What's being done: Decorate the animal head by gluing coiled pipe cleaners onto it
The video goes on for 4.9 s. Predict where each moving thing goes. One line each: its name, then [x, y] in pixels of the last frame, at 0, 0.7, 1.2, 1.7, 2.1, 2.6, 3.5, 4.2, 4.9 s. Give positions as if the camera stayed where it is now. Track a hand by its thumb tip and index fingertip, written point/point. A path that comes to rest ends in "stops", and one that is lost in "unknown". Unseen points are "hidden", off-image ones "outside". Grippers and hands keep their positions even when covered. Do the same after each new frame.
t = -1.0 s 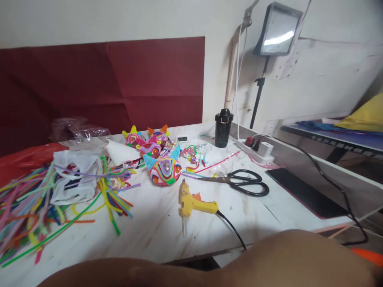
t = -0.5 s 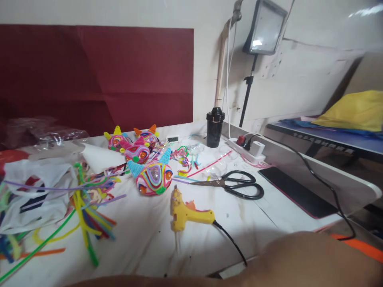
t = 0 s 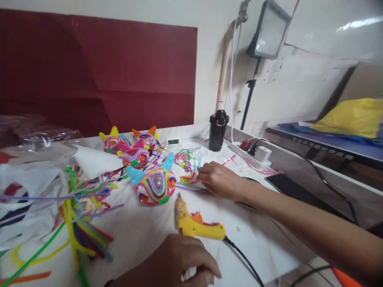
pink pipe cleaner: [224, 163] [195, 164] [195, 169] [187, 169] [197, 162] [194, 164] [196, 166] [199, 162] [200, 161]
left hand: [213, 279]/[222, 278] [188, 248]/[197, 250] [169, 219]/[175, 222] [153, 196]/[158, 195] [153, 198]/[157, 198] [153, 200]/[156, 195] [149, 190]/[151, 194] [140, 189]/[147, 181] [147, 194]/[153, 179]
right hand: [204, 183]/[200, 186] [192, 167]/[195, 172] [180, 178]/[176, 179] unknown

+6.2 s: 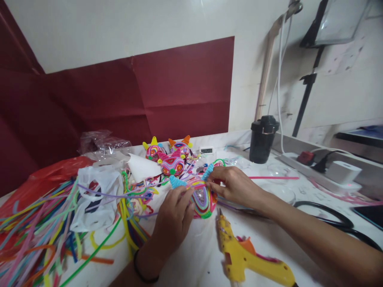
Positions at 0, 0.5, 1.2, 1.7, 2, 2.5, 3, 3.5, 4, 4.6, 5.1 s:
pink pipe cleaner: [251, 178] [249, 179] [252, 182] [252, 183] [266, 200] [221, 195] [272, 252] [245, 251] [231, 243] [267, 232] [252, 230]
right hand: [210, 183]/[208, 187] [210, 185]/[211, 189] [207, 186]/[211, 190] [206, 185]/[211, 190] [204, 185]/[210, 191] [201, 185]/[208, 185] [201, 186]/[206, 186] [198, 187]/[204, 187] [199, 186]/[207, 193] [199, 184]/[206, 190] [198, 183]/[208, 191]

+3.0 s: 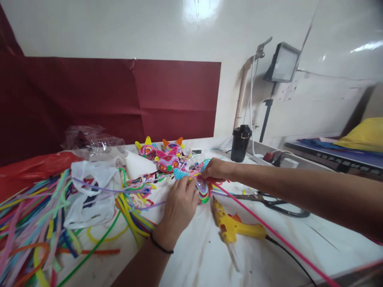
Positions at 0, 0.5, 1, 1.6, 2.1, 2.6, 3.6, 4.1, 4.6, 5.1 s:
pink pipe cleaner: [254, 216] [236, 220] [227, 216] [250, 203] [240, 204] [238, 205] [233, 205] [233, 209] [225, 213] [234, 202]
left hand: [196, 189]/[198, 180] [196, 189]/[197, 180] [196, 189]/[198, 180] [196, 191]/[197, 179] [198, 192]/[199, 180] [201, 194]/[201, 181] [208, 194]/[200, 180] [208, 192]/[201, 178] [203, 192]/[200, 178] [201, 192]/[199, 174]
right hand: [199, 177]/[202, 177] [197, 178]/[201, 179] [197, 177]/[204, 182] [198, 176]/[204, 180] [196, 175]/[205, 181] [196, 175]/[204, 181] [199, 178]/[210, 180] [212, 178]/[210, 179] [214, 187]/[207, 187] [215, 183]/[208, 183]

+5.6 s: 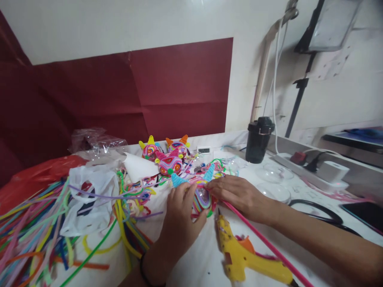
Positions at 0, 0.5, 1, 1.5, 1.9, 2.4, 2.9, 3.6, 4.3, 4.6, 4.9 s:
pink pipe cleaner: [247, 222] [251, 217] [236, 221] [229, 219] [228, 213] [228, 214] [233, 212] [238, 196] [237, 196] [226, 198] [172, 162]
left hand: [200, 207]/[198, 185] [201, 206]/[198, 187] [201, 207]/[199, 189] [200, 208]/[200, 190] [199, 207]/[199, 191] [199, 207]/[197, 190] [198, 207]/[195, 188] [196, 207]/[199, 195] [191, 205]/[196, 194] [189, 206]/[195, 194] [189, 207]/[193, 196]
right hand: [218, 199]/[208, 197] [218, 196]/[209, 193] [218, 200]/[207, 198] [216, 199]/[205, 194] [216, 196]/[205, 193] [216, 198]/[204, 194] [217, 194]/[206, 191] [222, 187]/[211, 180] [227, 182]/[214, 173] [228, 181]/[214, 178] [228, 185]/[218, 185]

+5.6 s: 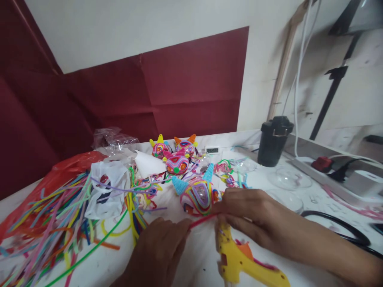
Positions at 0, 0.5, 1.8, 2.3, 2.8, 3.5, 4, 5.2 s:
pink pipe cleaner: [194, 225] [176, 238] [198, 220] [226, 203] [246, 200] [231, 182] [202, 182] [201, 183]
left hand: [184, 235]/[191, 226] [199, 193]/[202, 190] [203, 192]/[202, 198] [193, 189]/[198, 189] [193, 192]/[199, 187] [191, 192]/[199, 188] stops
right hand: [220, 217]/[216, 229] [205, 188]/[200, 190] [196, 185]/[202, 191] [212, 166]/[219, 176] [213, 164]/[217, 167] [211, 177]/[211, 184] [208, 180]/[206, 185] [206, 183]/[205, 189]

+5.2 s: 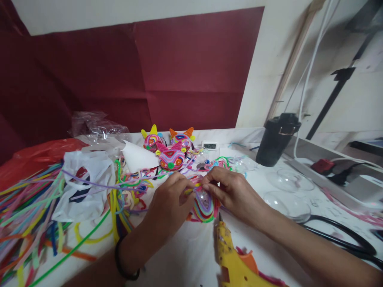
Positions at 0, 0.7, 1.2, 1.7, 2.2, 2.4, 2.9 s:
pink pipe cleaner: [200, 183] [202, 181] [202, 180] [280, 215] [206, 184] [206, 184] [213, 189]
left hand: [189, 192]/[195, 190] [190, 193]/[196, 191] [196, 193]/[198, 195] [201, 196]/[200, 200] stops
right hand: [207, 183]/[206, 190] [210, 188]/[208, 194] [211, 189]/[206, 193] [216, 190]/[215, 196] [216, 192]/[214, 198] [216, 192]/[214, 198] [220, 193]/[215, 196]

